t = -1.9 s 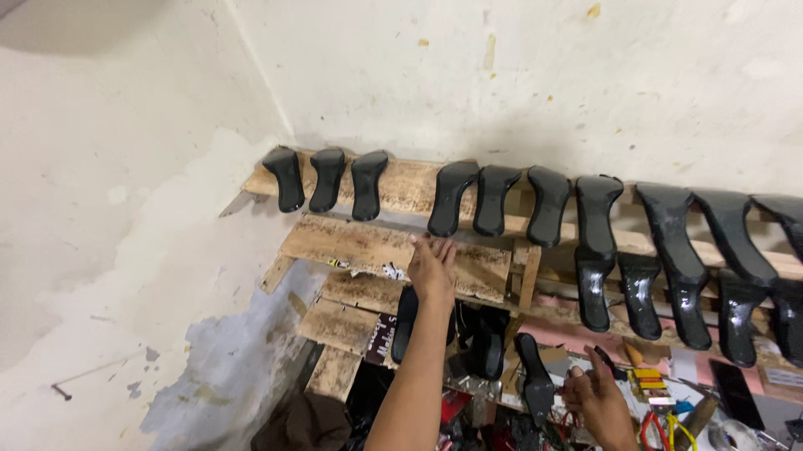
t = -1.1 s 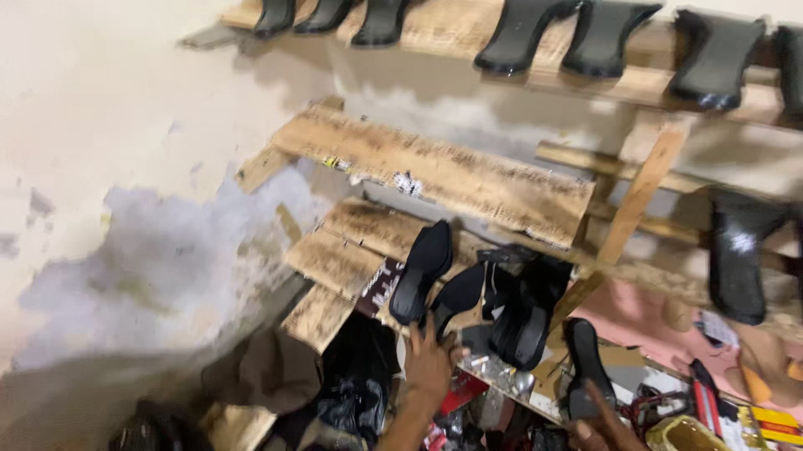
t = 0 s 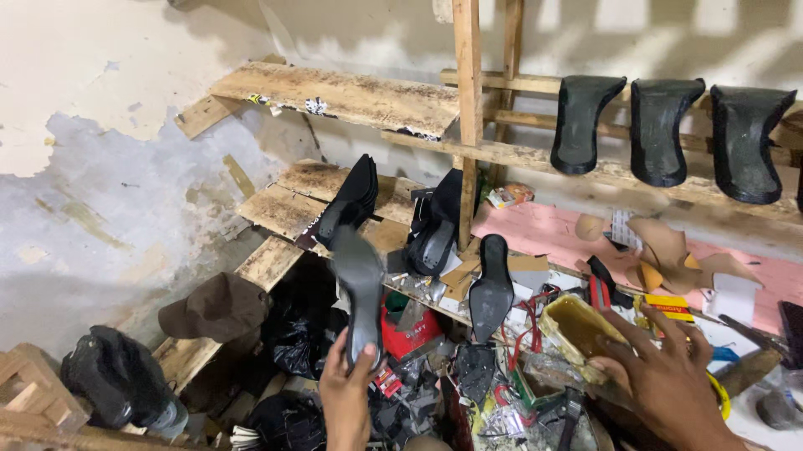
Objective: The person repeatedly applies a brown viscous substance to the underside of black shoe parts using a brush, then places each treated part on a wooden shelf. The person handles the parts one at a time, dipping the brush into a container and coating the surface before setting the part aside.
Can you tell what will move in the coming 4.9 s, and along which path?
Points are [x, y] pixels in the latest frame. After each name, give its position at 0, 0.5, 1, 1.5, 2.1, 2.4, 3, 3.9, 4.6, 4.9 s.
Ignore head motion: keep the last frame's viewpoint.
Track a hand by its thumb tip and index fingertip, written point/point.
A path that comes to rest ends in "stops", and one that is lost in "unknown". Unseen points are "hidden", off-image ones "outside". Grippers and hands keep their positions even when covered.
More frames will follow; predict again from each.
black pointed shoe sole: [360, 291] outside [522, 445] [556, 401] [565, 408] [554, 412] [574, 427] [508, 411] [574, 411] [569, 409]
left hand: [363, 340]/[344, 324] [474, 435]/[464, 398] [517, 420]/[487, 400] [546, 433]/[534, 379] [549, 434]/[545, 379] [545, 440]/[540, 383] outside/[558, 392] [521, 422]/[507, 383] outside/[546, 386] [537, 450]/[542, 380]
right hand: [595, 373]/[596, 337] [588, 403]/[595, 370] [594, 403]/[598, 367] [614, 403]/[609, 355] [611, 410]/[593, 364] [607, 412]/[597, 364] [608, 420]/[607, 380] [597, 359]/[600, 334] [639, 383]/[594, 355] [623, 409]/[593, 380]

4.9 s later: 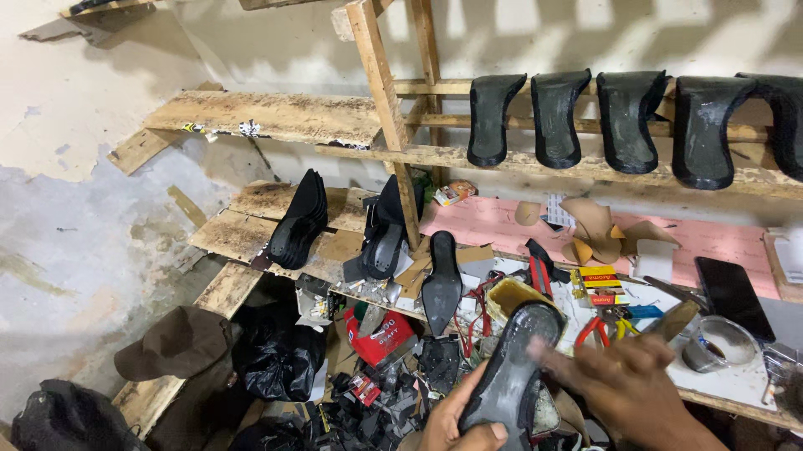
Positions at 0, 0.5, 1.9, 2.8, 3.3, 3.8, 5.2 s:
black pointed shoe sole: [508, 382] [508, 380] [511, 364] [480, 317] [453, 302] [433, 289] [490, 354]
left hand: [494, 427]/[497, 361] [497, 425]/[496, 361] [493, 412]/[498, 365] [487, 340]/[477, 317] [476, 330]/[446, 304] [436, 294]/[401, 260] [477, 303]/[480, 287]
right hand: [570, 376]/[536, 353] [561, 362]/[522, 342] [565, 358]/[517, 325] [558, 388]/[526, 353] [554, 393]/[516, 370] [529, 343]/[534, 310] [567, 381]/[528, 371]

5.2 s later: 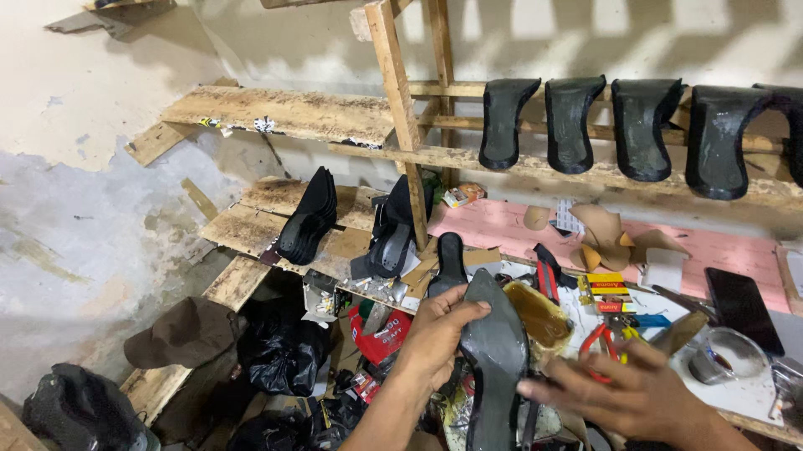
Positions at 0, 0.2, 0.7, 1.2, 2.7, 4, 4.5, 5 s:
black pointed shoe sole: [494, 357] [459, 301] [442, 320] [519, 320] [482, 294] [252, 18] [295, 27] [285, 14]
left hand: [483, 306]/[487, 290] [415, 294]/[413, 288] [444, 375]/[434, 334] [496, 389]/[499, 331] [366, 304]/[456, 284] outside outside [238, 201]/[239, 199]
right hand: [572, 388]/[532, 376] [574, 353]/[551, 309] [552, 331]/[539, 322] [578, 354]/[502, 312] [593, 294]/[569, 289] [472, 216]/[496, 170] [468, 221]/[495, 173] [470, 215]/[484, 163]

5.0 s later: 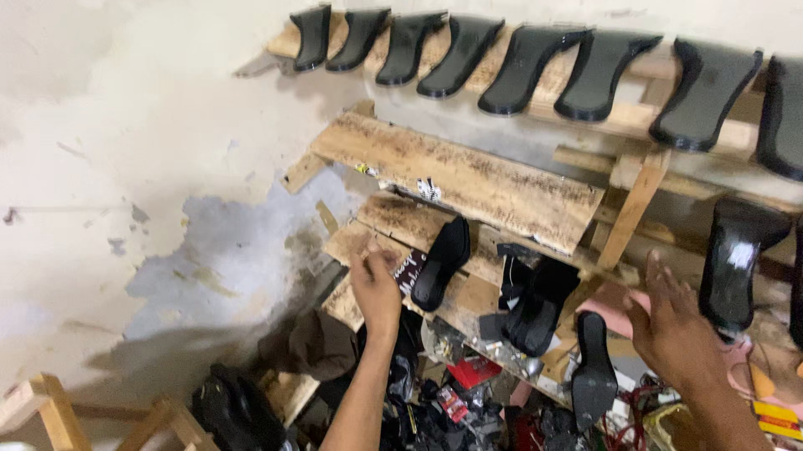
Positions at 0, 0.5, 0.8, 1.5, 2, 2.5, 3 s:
black pointed shoe sole: [440, 262] [440, 262] [440, 262] [453, 281] [501, 331] [524, 429] outside
left hand: [384, 250]/[379, 241] [526, 329]/[508, 302] [462, 285]/[429, 270] [455, 322]/[415, 306] [474, 378]/[497, 365] [489, 404]/[485, 390] [569, 445]/[562, 419]
right hand: [626, 303]/[655, 254] [620, 278]/[657, 231] [612, 272]/[645, 224] [615, 279]/[643, 230] [613, 303]/[653, 251] [682, 444]/[692, 399] [675, 440]/[677, 409]

